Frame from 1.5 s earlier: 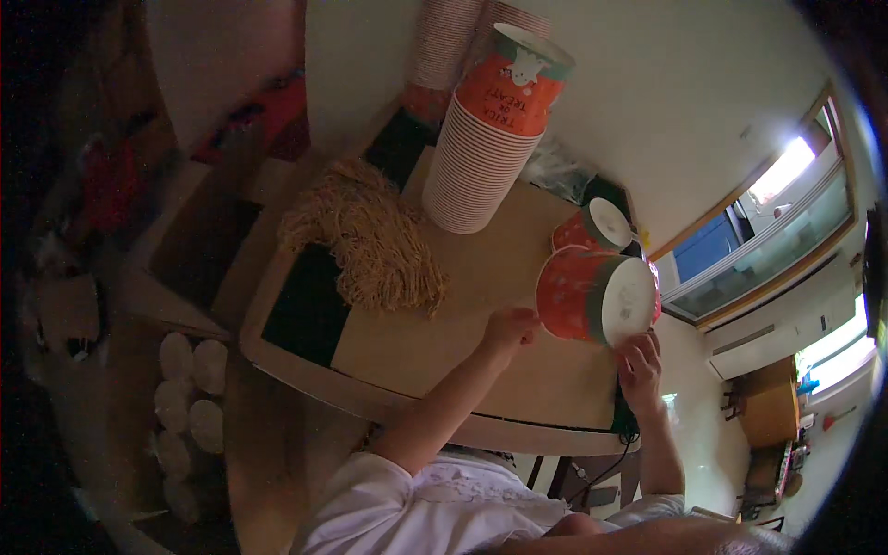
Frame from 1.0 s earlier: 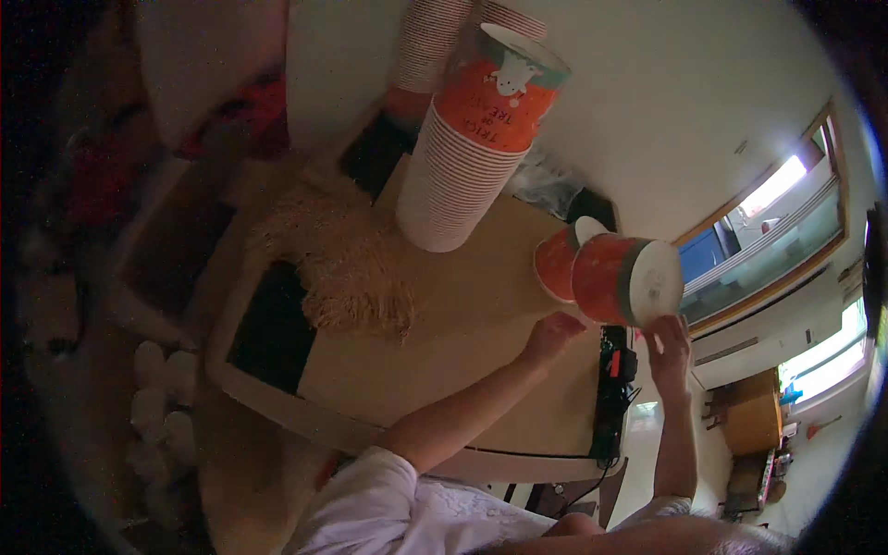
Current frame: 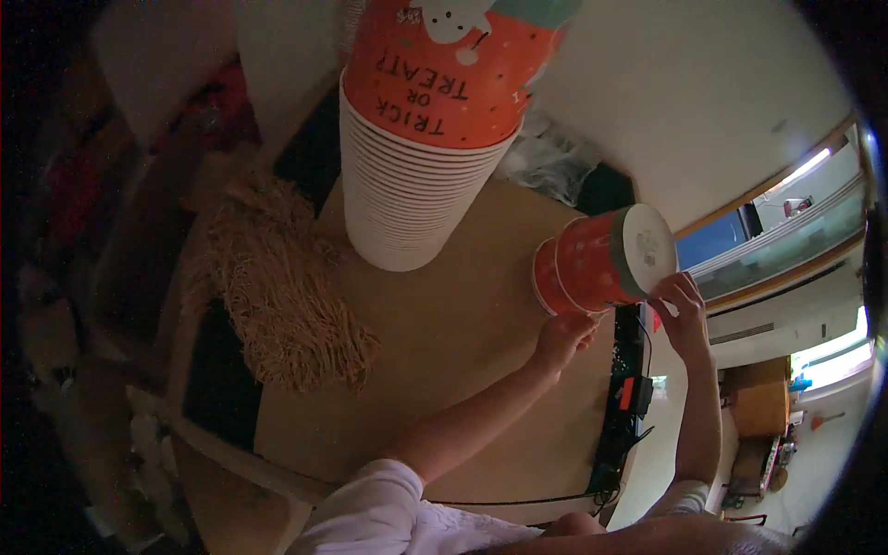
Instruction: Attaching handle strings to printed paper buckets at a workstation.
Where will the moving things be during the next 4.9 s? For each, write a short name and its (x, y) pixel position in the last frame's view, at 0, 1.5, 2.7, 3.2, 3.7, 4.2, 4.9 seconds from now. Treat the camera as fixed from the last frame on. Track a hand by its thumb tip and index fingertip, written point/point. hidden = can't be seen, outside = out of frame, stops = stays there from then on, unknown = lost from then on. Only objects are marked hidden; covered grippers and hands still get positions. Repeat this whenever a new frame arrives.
orange printed paper bucket with string handle: (613, 258) (592, 260) (587, 263) (593, 267) (608, 272) stops
left hand: (590, 322)/(589, 323) (561, 317)/(563, 324) (515, 294)/(513, 284) (539, 317)/(539, 304) (513, 328)/(538, 313) stops
right hand: (656, 302)/(659, 293) (637, 288)/(641, 281) (632, 295)/(632, 287) (630, 298)/(632, 287) (611, 290)/(614, 286) stops

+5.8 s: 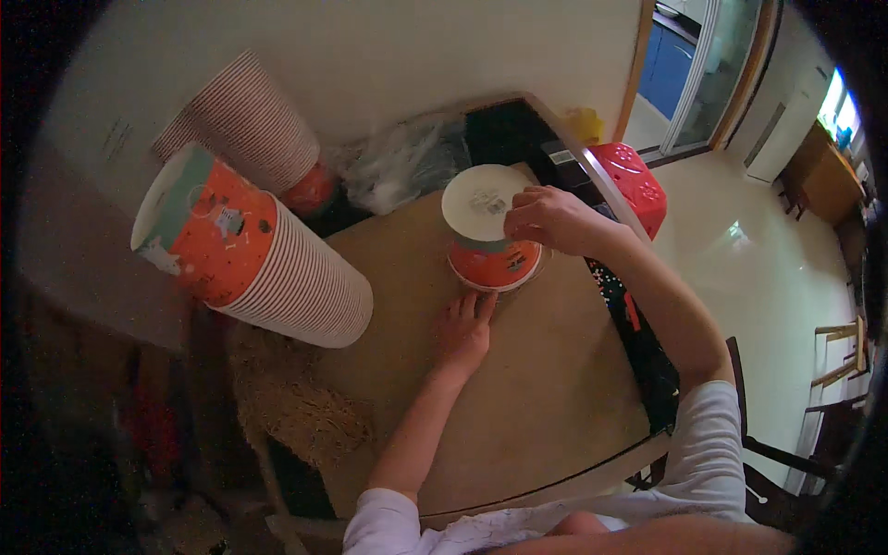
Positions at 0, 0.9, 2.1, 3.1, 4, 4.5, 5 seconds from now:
orange printed paper bucket: (205, 225) (205, 225) (205, 225) (205, 225) (216, 223) (197, 206) (392, 358)
left hand: (482, 317)/(489, 293) (469, 272)/(456, 274) (520, 320)/(511, 299) (472, 341)/(464, 319) (287, 322)/(263, 294) (317, 310)/(290, 282) (315, 402)/(310, 375)
right hand: (516, 237)/(517, 233) (524, 237)/(521, 231) (521, 235)/(520, 231) (520, 235)/(518, 231) (211, 189)/(202, 176) (178, 132)/(173, 126) (510, 361)/(491, 343)

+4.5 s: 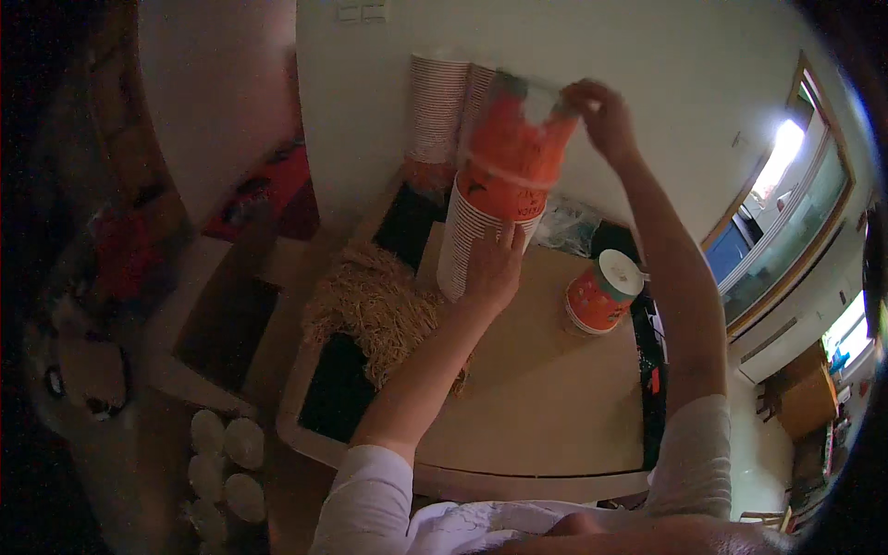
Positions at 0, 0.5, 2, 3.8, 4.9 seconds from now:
orange printed paper bucket: (522, 132) (577, 304) (578, 400) (558, 455) (540, 417)
left hand: (512, 256)/(514, 225) (496, 309)/(489, 291) (534, 436)/(546, 412) (556, 463)/(565, 456) (494, 387)/(492, 381)
right hand: (575, 99)/(570, 91) (656, 323)/(649, 312) (620, 437)/(632, 410) (586, 466)/(584, 455) (664, 337)/(666, 334)

